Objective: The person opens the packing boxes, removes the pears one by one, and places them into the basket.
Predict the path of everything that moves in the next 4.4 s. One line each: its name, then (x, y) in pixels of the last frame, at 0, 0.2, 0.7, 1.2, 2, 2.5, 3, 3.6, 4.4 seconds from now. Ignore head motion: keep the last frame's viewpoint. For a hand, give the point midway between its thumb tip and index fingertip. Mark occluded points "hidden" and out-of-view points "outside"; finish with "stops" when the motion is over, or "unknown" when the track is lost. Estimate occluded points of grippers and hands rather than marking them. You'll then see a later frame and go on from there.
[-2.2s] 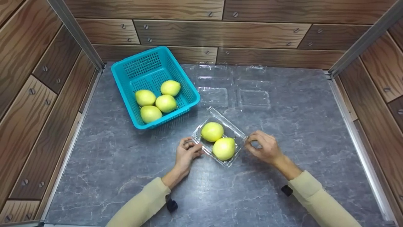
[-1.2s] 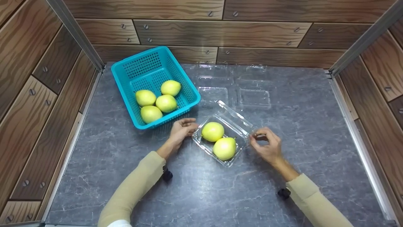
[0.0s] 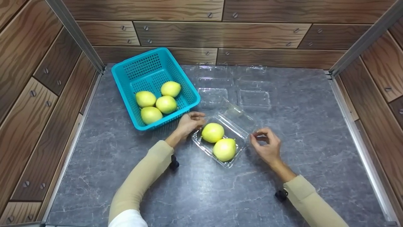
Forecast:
clear plastic clamshell box: (225, 132) (227, 131) (228, 131) (228, 133) (225, 137) (223, 140) stops
yellow-green pointed pear: (225, 150) (226, 150) (230, 152) (234, 154) (235, 159) (235, 162) (233, 159) stops
yellow-green round pear: (213, 132) (213, 134) (214, 138) (215, 143) (214, 152) stops
left hand: (211, 122) (211, 123) (211, 130) (212, 136) (210, 147) (209, 151) (208, 151) stops
right hand: (258, 137) (259, 135) (261, 128) (260, 123) (252, 122) (249, 123) (246, 124) (247, 125) (253, 136)

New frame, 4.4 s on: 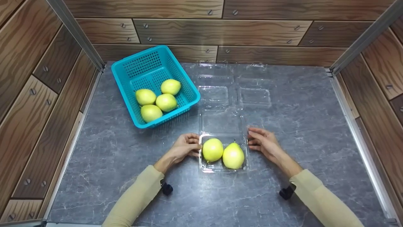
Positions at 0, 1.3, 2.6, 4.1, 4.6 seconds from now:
left hand: (208, 146) (208, 145) (226, 150) (241, 164) (243, 164)
right hand: (253, 134) (249, 148) stops

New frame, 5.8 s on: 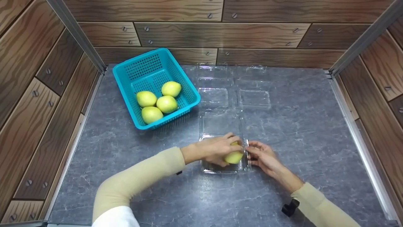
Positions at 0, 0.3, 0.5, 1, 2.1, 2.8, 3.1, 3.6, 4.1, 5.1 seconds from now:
yellow-green pointed pear: (233, 153) (228, 149) (224, 143) (202, 120) (183, 96) (184, 97) (183, 100) (183, 101) (179, 102) (179, 102)
left hand: (240, 160) (235, 156) (231, 151) (212, 128) (194, 102) (194, 102) (192, 104) (192, 104) (195, 100) (221, 139)

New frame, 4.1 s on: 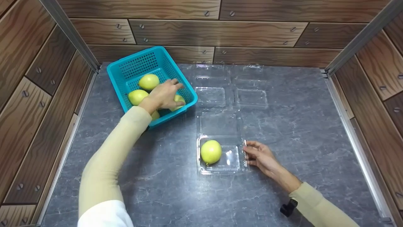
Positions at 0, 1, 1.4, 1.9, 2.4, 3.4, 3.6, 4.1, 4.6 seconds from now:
yellow-green round pear: (211, 151) (211, 151) (211, 151) (212, 154) (212, 153) (215, 152) (216, 150) (210, 132) (192, 103)
left hand: (192, 100) (218, 140) (218, 155) (218, 158) (220, 160) (224, 161) (225, 159) (219, 141) (203, 112)

